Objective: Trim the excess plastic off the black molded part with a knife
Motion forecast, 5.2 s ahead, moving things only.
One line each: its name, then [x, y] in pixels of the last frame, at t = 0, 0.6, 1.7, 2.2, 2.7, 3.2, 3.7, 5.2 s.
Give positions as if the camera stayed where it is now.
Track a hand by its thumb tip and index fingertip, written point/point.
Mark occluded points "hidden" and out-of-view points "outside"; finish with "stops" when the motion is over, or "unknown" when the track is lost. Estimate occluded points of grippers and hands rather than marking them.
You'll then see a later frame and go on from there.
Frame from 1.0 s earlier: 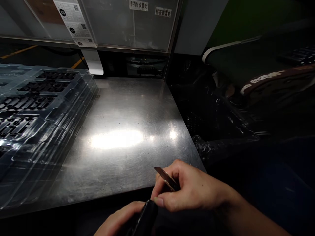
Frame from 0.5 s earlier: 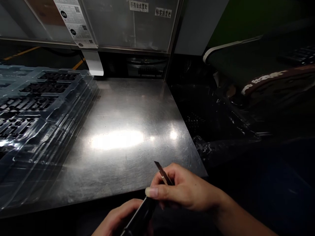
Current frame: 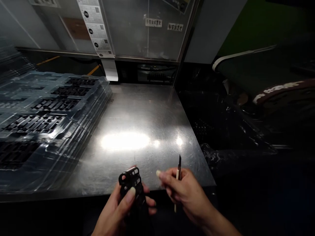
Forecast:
black molded plastic part: [140, 191] [132, 171] [156, 187] [151, 184] [147, 182] stops
slim craft knife: [178, 180] [169, 185] [167, 163] [170, 171] [167, 171] [166, 172] [174, 164] [166, 174]
right hand: [158, 172]/[161, 182] [155, 180]/[151, 174] [154, 167]/[152, 161] [164, 169]/[162, 177] [161, 170]/[158, 174] [161, 170]/[160, 174] [165, 164]/[165, 164] [162, 173]/[164, 183]

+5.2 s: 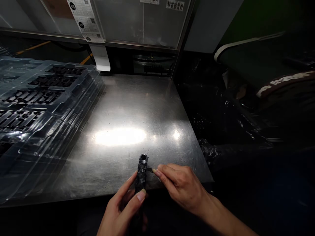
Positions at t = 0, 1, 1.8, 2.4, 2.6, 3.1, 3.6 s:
black molded plastic part: [141, 185] [143, 194] [149, 188] [142, 178] stops
slim craft knife: [162, 174] [166, 171] [168, 169] [161, 190] [160, 188] [159, 187] [156, 183]
left hand: [145, 186]/[139, 173] [129, 182]/[163, 195] [142, 205]/[155, 180] [146, 195]/[141, 174] stops
right hand: [158, 173]/[160, 183] [153, 160]/[156, 162] [162, 154]/[161, 159] [159, 193]/[155, 188] [157, 191]/[154, 184] [157, 188]/[154, 185] [154, 186]/[155, 179]

